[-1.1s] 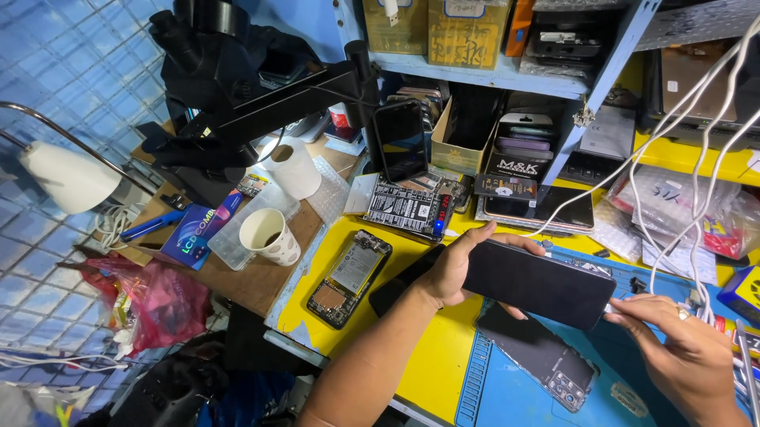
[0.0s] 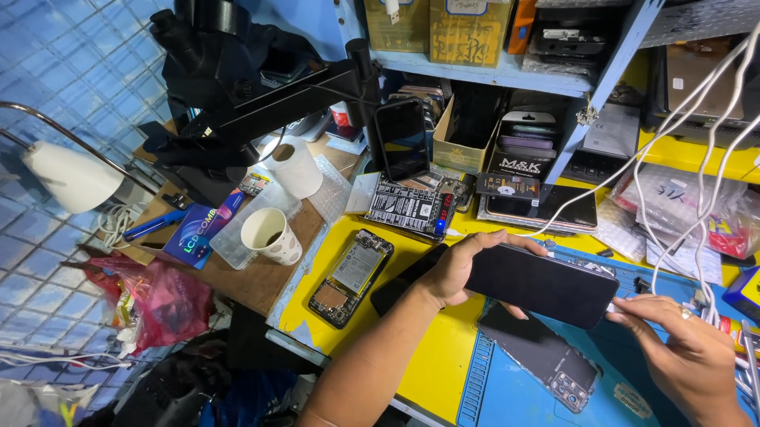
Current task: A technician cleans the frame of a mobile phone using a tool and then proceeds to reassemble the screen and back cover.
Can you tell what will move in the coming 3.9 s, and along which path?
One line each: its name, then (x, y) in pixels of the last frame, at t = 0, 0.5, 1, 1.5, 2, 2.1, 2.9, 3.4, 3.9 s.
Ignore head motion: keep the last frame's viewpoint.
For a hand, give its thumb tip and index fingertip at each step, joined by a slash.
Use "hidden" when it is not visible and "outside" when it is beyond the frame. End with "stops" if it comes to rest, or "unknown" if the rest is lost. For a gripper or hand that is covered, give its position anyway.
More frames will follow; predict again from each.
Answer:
left hand: (502, 233)/(542, 255) (494, 219)/(542, 256) stops

